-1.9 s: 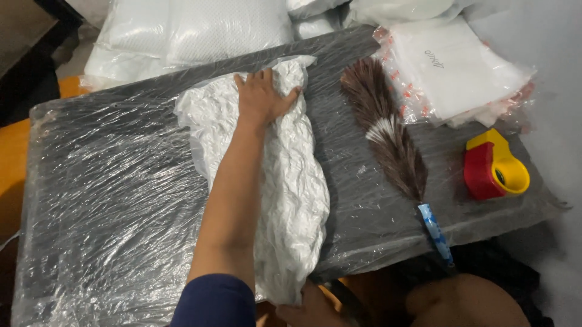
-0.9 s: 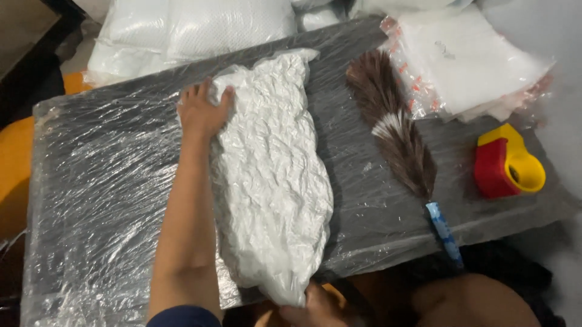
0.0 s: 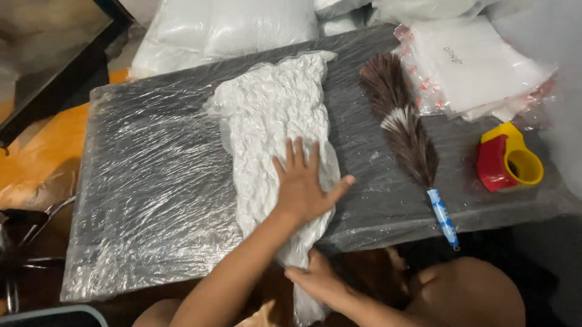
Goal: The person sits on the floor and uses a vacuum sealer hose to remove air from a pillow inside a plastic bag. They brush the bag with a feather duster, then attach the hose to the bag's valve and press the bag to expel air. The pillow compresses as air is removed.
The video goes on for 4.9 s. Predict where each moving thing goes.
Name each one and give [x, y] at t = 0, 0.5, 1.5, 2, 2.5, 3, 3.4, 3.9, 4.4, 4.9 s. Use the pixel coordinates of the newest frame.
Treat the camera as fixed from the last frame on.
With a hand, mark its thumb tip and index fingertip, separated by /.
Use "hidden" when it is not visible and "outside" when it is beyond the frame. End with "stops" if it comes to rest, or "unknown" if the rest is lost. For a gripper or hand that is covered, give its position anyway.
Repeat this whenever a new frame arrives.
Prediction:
white pillow in clear plastic bag: [277, 145] [277, 150] [275, 160] stops
left hand: [351, 176]/[315, 140] [346, 182]/[324, 149] [249, 199]/[255, 197] [249, 198]/[246, 202] [260, 201]/[245, 201] stops

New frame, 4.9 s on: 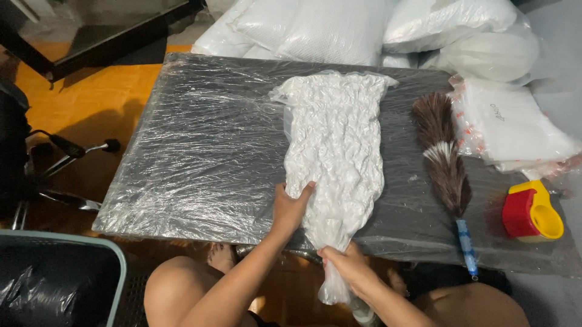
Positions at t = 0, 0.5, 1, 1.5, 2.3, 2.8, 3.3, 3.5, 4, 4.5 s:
white pillow in clear plastic bag: [334, 153] [334, 152] [334, 152] [333, 145] [329, 146] [325, 154] [317, 150] [318, 148] [337, 134] [330, 136]
vacuum hose with pale nozzle: [364, 313] [364, 313] [362, 313] [358, 311] [355, 306] [343, 305] [319, 301] [330, 298] [311, 302] [328, 301]
left hand: [313, 183]/[291, 183] [313, 182]/[291, 183] [315, 183]/[292, 183] [388, 212]/[360, 168] [356, 191]/[332, 163] [304, 185]/[300, 187] [312, 190]/[295, 191] [308, 191]/[294, 190] [318, 228]/[315, 229] [345, 250]/[328, 237]
right hand: [320, 251]/[321, 245] [320, 250]/[321, 246] [322, 251]/[323, 249] [321, 249]/[316, 237] [326, 252]/[326, 257] [328, 245]/[337, 251] [323, 245]/[330, 258] [323, 241]/[329, 252] [348, 208]/[352, 218] [321, 210]/[329, 221]

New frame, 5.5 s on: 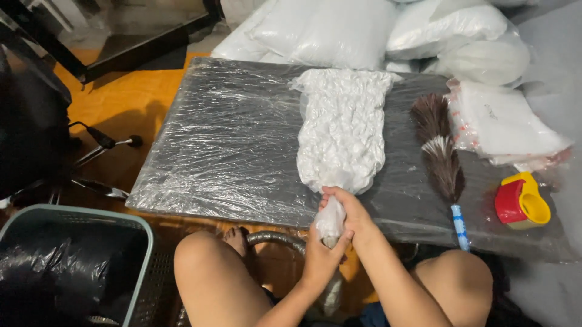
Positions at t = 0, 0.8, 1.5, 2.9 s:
vacuum hose with pale nozzle: [331, 263] [324, 246] [325, 248] [306, 199]
left hand: [349, 233]/[326, 216] [337, 248]/[309, 225] [336, 260]/[308, 231] [323, 209]/[320, 201]
right hand: [323, 189]/[327, 196] [320, 185]/[320, 190] [321, 182]/[318, 192] [350, 205]/[360, 208]

